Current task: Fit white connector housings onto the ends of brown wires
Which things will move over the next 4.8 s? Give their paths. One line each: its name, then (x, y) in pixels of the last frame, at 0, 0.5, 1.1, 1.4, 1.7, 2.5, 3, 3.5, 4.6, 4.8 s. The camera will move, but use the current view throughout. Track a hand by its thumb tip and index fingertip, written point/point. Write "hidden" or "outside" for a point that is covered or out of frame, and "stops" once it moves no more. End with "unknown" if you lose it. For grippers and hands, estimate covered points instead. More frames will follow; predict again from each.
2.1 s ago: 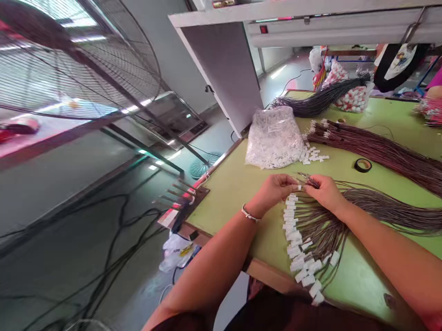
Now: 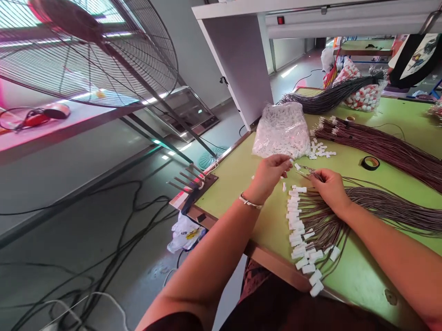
white connector housing: (291, 162) (297, 175) (300, 177) (304, 178) (305, 179) (307, 179) (306, 178) (306, 211) (301, 215) (301, 215)
left hand: (291, 163)/(293, 163) (299, 171)/(296, 174) (298, 175)/(298, 175) (305, 177)/(302, 178) (306, 177)/(303, 178) (303, 179)/(305, 179) (304, 178)/(303, 179) (292, 212)/(292, 211) (297, 174)/(298, 172) (299, 177)/(300, 168)

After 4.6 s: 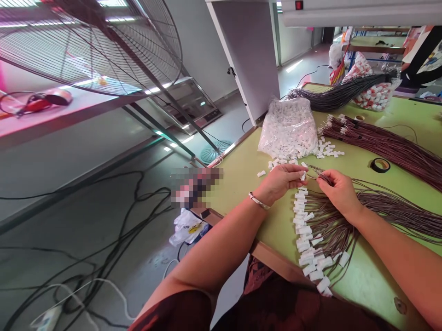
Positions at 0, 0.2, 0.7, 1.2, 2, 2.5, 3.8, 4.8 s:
white connector housing: (303, 177) (305, 173) (308, 176) (311, 176) (314, 182) (314, 179) (313, 179) (316, 181)
left hand: (306, 173)/(307, 171) (308, 176)/(309, 167) (308, 178)/(306, 175) (314, 179)/(309, 176) (315, 184)/(309, 185) (315, 181)/(313, 175) (312, 179)/(310, 179) (315, 184)/(315, 186)

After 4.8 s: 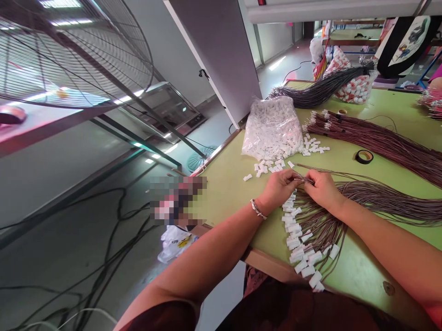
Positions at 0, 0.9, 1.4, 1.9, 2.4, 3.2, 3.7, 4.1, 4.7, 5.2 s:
white connector housing: (303, 179) (290, 189) (290, 189) hidden hidden hidden hidden hidden hidden hidden
white connector housing: hidden (291, 165) (287, 169) (291, 173) (292, 174) (293, 180) (295, 179) (298, 181) stops
left hand: (301, 182)/(302, 184) (290, 164)/(294, 167) (288, 169)/(288, 168) (291, 170)/(294, 172) (292, 172)/(295, 174) (297, 177)/(292, 179) (299, 174)/(290, 179) (303, 177)/(295, 181) (298, 179)/(293, 182) (302, 183)/(295, 187)
right hand: (306, 183)/(308, 187) (308, 169)/(308, 170) (303, 173)/(309, 181) (301, 176)/(312, 184) (301, 178)/(313, 185) (300, 184)/(305, 190) (306, 184)/(305, 189) (304, 186)/(304, 190) (305, 187)/(305, 191) (302, 183)/(307, 189)

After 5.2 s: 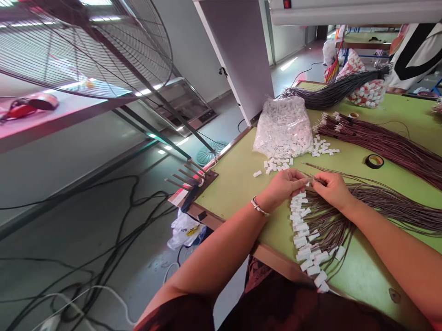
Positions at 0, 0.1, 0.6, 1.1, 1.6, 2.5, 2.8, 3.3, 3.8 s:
bunch of brown wires: (376, 195) (376, 194) (376, 195) (378, 195) (377, 196) (364, 195) (363, 195) (375, 195) (376, 196)
white connector housing: (308, 184) (304, 194) (299, 188) (299, 188) hidden hidden hidden hidden hidden
white connector housing: hidden hidden hidden (291, 164) (306, 173) (314, 179) (312, 178) (312, 179) (309, 177)
left hand: (312, 183)/(305, 186) (311, 202)/(306, 202) (285, 172)/(290, 171) (292, 167)/(298, 163) (303, 172)/(303, 171) (312, 180)/(312, 182) (314, 180)/(310, 180) (314, 180)/(311, 178) (309, 179)/(308, 179)
right hand: (312, 183)/(316, 189) (314, 175)/(315, 182) (316, 177)/(317, 180) (316, 175)/(320, 181) stops

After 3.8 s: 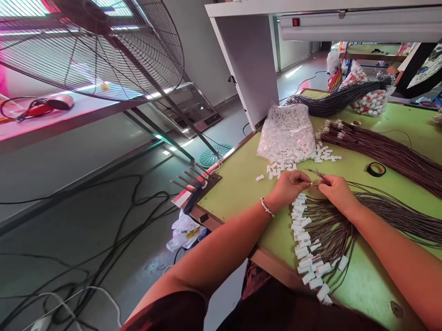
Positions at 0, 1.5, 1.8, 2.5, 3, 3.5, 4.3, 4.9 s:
white connector housing: (311, 183) (306, 198) (306, 198) (306, 198) (306, 198) hidden hidden hidden
white connector housing: hidden (292, 170) (304, 180) (303, 182) (307, 184) stops
left hand: (310, 185)/(310, 184) (293, 175)/(297, 175) (308, 179)/(307, 179) (309, 185)/(306, 177) (311, 183)/(305, 182) (315, 184)/(308, 184) stops

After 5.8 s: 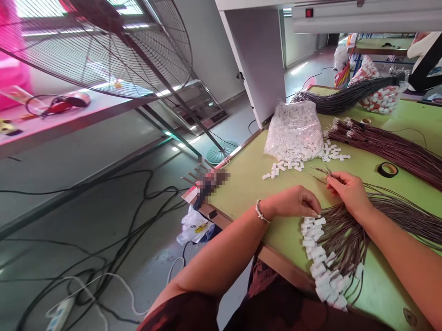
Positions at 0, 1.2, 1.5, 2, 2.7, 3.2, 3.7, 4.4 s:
white connector housing: (320, 221) (315, 207) (315, 207) hidden hidden hidden hidden hidden
white connector housing: hidden (314, 177) (316, 181) (317, 183) (319, 186) (308, 197) (308, 197) hidden
white connector housing: hidden hidden hidden hidden hidden hidden (302, 168) (317, 180)
left hand: (318, 215)/(317, 214) (312, 176)/(311, 175) (318, 183)/(316, 178) (321, 184)/(317, 182) (324, 187)/(320, 186) (305, 167)/(301, 165) (302, 170)/(309, 166) (318, 173)/(319, 178)
right hand: (327, 178)/(326, 181) (327, 183)/(329, 187) (328, 183)/(329, 187) (326, 183)/(327, 189) (324, 187)/(325, 193) (325, 177)/(325, 180) (327, 183)/(328, 186) (328, 186)/(329, 189)

